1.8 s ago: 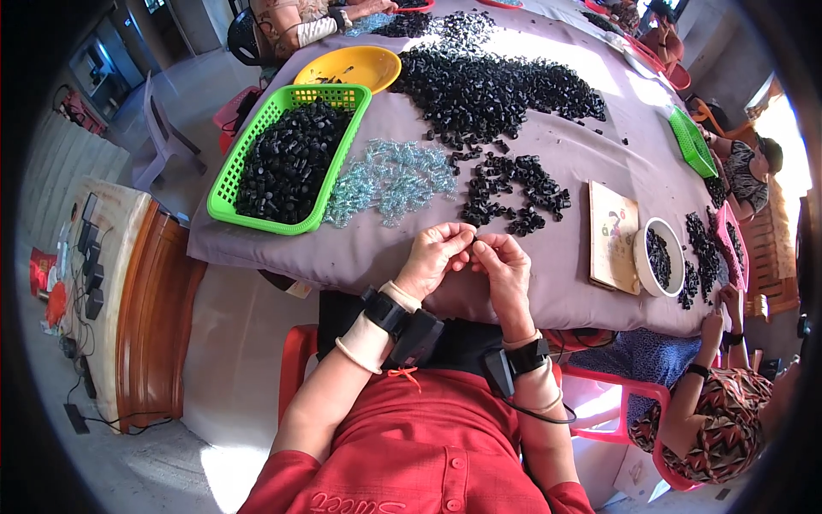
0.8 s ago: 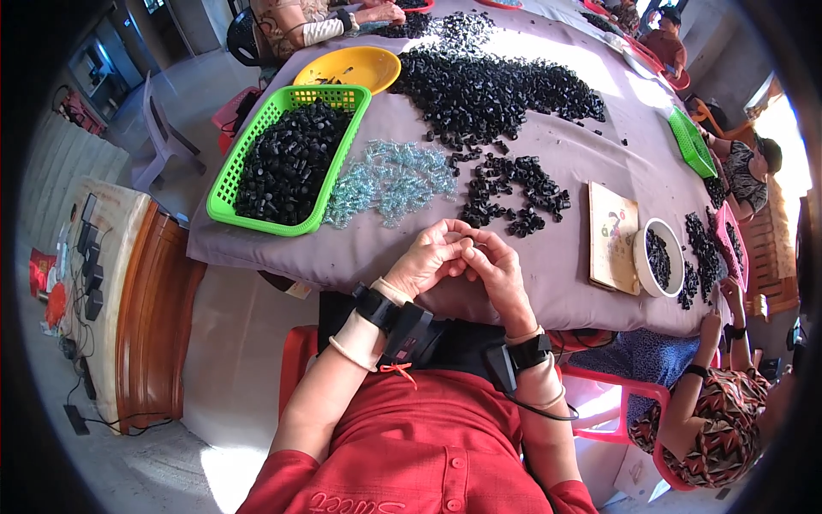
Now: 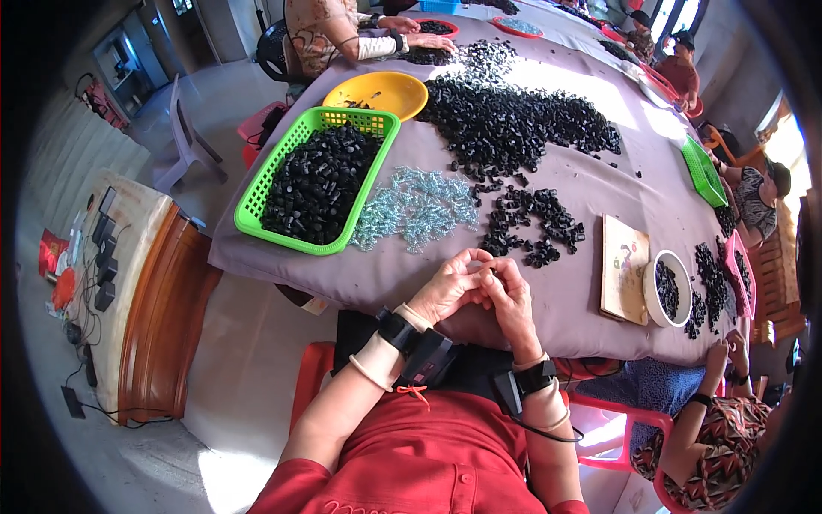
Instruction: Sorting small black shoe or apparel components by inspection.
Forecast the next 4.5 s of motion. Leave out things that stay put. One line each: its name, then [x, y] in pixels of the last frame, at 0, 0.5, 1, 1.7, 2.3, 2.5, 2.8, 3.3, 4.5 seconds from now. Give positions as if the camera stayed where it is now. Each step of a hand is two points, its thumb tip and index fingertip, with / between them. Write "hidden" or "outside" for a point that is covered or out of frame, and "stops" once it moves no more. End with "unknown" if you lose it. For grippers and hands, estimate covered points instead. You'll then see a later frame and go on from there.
small clear blue plastic piece: hidden hidden [450, 214] [489, 265] [526, 271] [525, 270] [526, 270] [528, 271] hidden
left hand: [486, 272]/[490, 259] [376, 157]/[371, 152] [468, 236]/[468, 231] [484, 266]/[483, 264] [512, 243]/[514, 233] [516, 249]/[519, 240] [520, 254]/[525, 243] [519, 252]/[521, 245] [498, 278]/[506, 274]
right hand: [484, 276]/[484, 268] [496, 271]/[492, 262] [492, 276]/[489, 269] [492, 274]/[493, 263] [524, 274]/[525, 274] [523, 274]/[525, 275] [524, 275]/[526, 274] [526, 274]/[527, 273] [506, 279]/[508, 277]

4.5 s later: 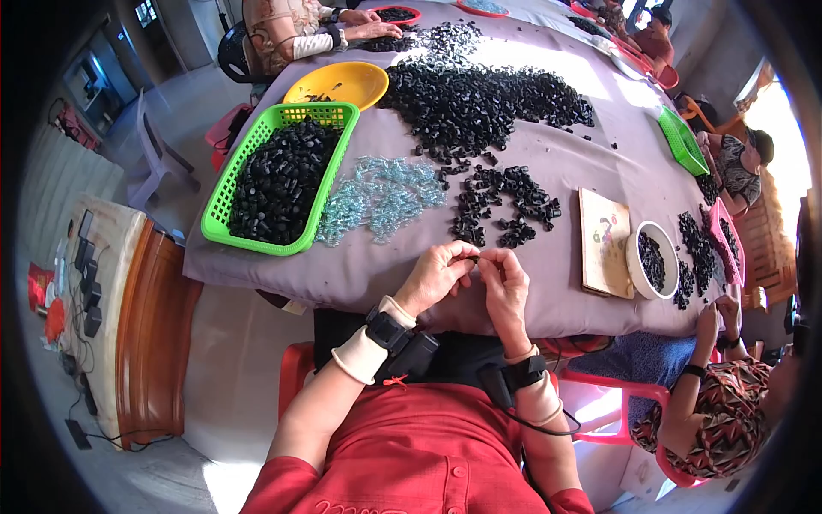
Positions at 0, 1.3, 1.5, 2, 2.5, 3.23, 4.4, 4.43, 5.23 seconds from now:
small black plastic component: [473, 258] [452, 242] stops
left hand: [473, 262]/[482, 257] [446, 245]/[456, 238] stops
right hand: [482, 262]/[484, 260] [488, 247]/[489, 242] [478, 238]/[480, 234] [477, 239]/[482, 239] [630, 244]/[625, 247] [486, 252]/[492, 248] [474, 242]/[481, 240] [474, 242]/[480, 240] [473, 232]/[476, 228]

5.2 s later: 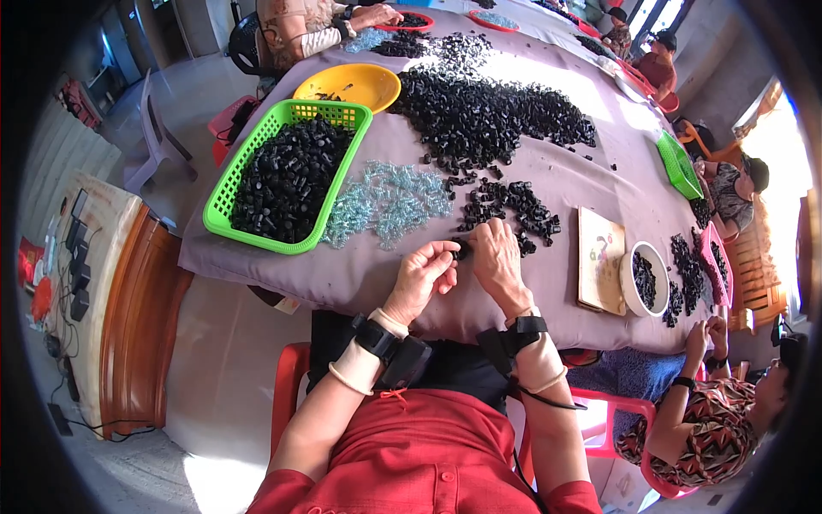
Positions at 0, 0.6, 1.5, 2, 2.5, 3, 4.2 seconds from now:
small black plastic component: hidden hidden [483, 245] [637, 260] hidden hidden hidden
small black plastic component: hidden hidden hidden hidden [493, 260] [470, 263] [461, 267]
right hand: [475, 242]/[478, 239] [490, 245]/[490, 242] [488, 261]/[489, 254] [634, 265]/[641, 254] [492, 264]/[499, 260] [472, 266]/[473, 263] [461, 269]/[465, 270]

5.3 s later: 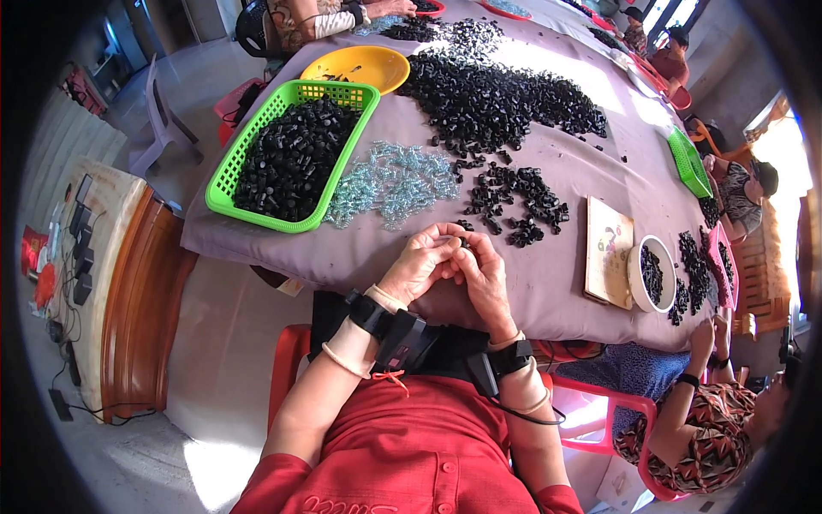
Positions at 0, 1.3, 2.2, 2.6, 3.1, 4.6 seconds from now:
small clear blue plastic piece: hidden [420, 199] [478, 245] [510, 249] [514, 248] hidden
small black plastic component: hidden hidden hidden hidden [496, 232] [465, 233]
left hand: [454, 242]/[461, 232] [422, 200]/[422, 199] [476, 249]/[476, 249] [488, 230]/[489, 227] [490, 233]/[493, 228] [460, 238]/[465, 235]
right hand: [457, 248]/[456, 238] [493, 250]/[490, 248] [483, 256]/[481, 248] [510, 253]/[509, 250] [514, 252]/[513, 250] [488, 257]/[490, 243]

